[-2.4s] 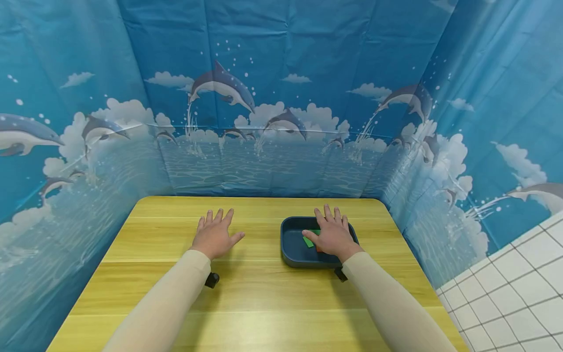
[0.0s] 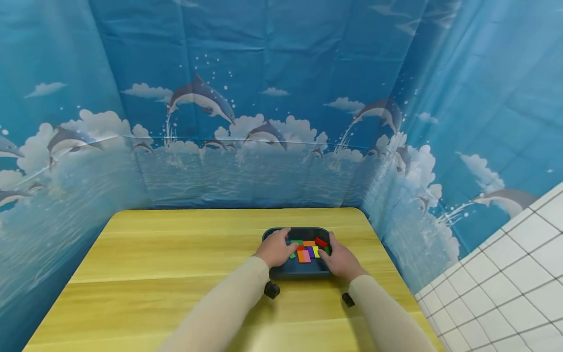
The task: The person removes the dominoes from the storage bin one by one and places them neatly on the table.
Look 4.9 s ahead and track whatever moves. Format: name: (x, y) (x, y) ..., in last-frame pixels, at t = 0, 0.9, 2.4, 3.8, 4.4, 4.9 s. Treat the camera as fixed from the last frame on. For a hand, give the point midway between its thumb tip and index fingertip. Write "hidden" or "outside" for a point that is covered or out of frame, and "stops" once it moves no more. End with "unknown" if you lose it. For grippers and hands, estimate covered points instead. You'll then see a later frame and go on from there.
left hand: (303, 237) (304, 255) (302, 257) (302, 251) (307, 243) (315, 242)

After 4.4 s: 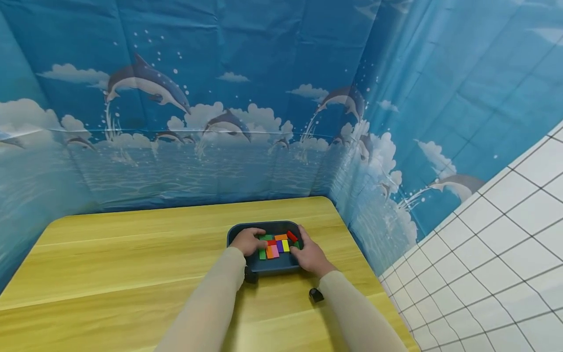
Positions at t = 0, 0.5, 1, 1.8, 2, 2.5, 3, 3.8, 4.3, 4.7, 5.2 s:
light green domino: (262, 253) (262, 253) (262, 253) (262, 256) (262, 256) (261, 257) (263, 254) (261, 241) (223, 238) (185, 250) (147, 263)
left hand: (276, 237) (284, 236) (277, 243) (272, 256) (272, 257) (271, 257) (272, 254) (272, 241) (236, 239) (197, 249) (161, 261)

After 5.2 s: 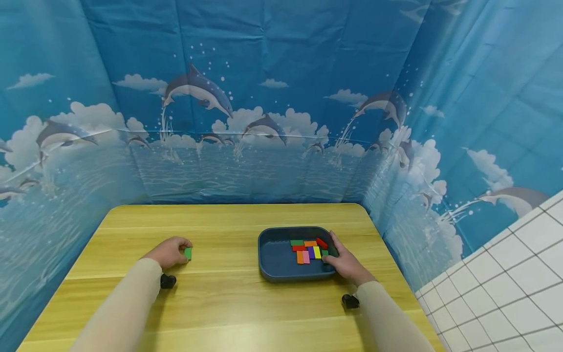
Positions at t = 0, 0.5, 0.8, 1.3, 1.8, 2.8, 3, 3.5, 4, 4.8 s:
left hand: (199, 253) (189, 252) (189, 253) (189, 252) (239, 218) (311, 244) (309, 254) (310, 259) stops

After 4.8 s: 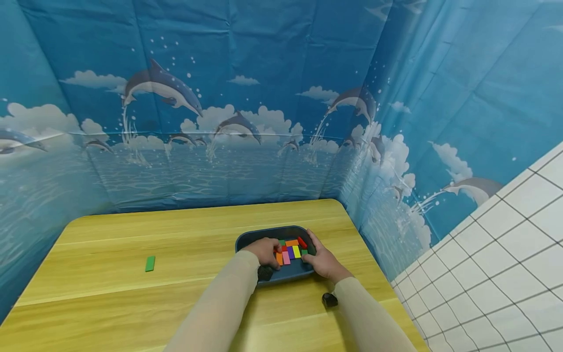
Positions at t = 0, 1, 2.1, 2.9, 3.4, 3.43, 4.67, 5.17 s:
orange domino: (280, 259) (278, 259) (279, 261) (188, 246) (159, 263) stops
left hand: (289, 261) (287, 262) (288, 262) (204, 246) (173, 262) (173, 262) (172, 262) (245, 230)

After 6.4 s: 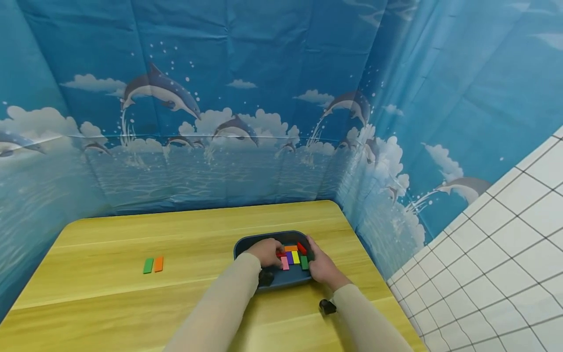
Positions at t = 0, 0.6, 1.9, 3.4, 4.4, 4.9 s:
red domino: (281, 254) (280, 257) (275, 262) (179, 263) (177, 265) (174, 262)
left hand: (293, 261) (290, 260) (280, 263) (189, 263) (193, 264) (184, 263)

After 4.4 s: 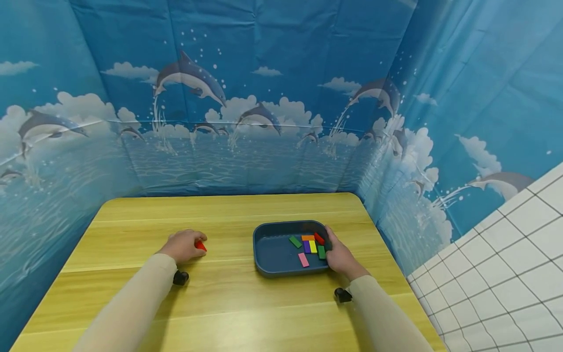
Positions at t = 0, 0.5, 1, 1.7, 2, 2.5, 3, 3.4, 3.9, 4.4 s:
left hand: (215, 247) (207, 245) (204, 243) (237, 222) (283, 225) (308, 228) (310, 227) (310, 226) (310, 239) (305, 244)

